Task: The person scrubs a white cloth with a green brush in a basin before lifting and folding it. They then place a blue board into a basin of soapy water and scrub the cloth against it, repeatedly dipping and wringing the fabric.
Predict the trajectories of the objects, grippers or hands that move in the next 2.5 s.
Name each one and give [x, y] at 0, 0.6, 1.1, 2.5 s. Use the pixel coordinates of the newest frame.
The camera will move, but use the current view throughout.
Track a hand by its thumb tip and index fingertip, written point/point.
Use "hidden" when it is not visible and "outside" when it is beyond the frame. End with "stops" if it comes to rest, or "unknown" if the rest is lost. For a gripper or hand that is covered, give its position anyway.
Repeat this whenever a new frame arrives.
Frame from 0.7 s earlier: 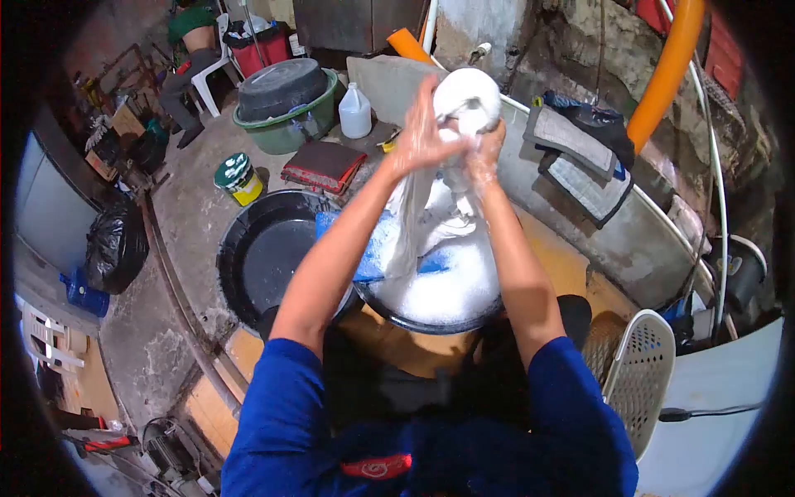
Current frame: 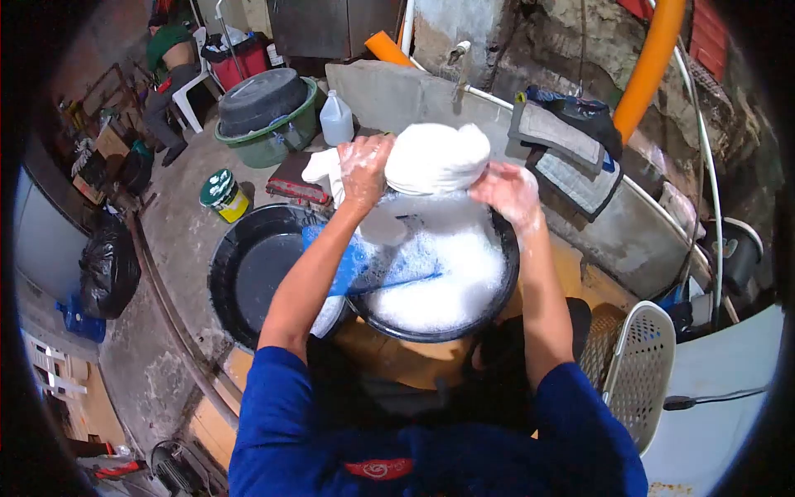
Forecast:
white cloth: [422, 162] [386, 224] [397, 210] [399, 228]
left hand: [389, 155]/[390, 140] [405, 235]/[422, 227] [384, 238]/[386, 207] [390, 238]/[400, 216]
right hand: [513, 160]/[474, 167] [428, 248]/[411, 246] [414, 187]/[407, 168] [448, 219]/[436, 207]

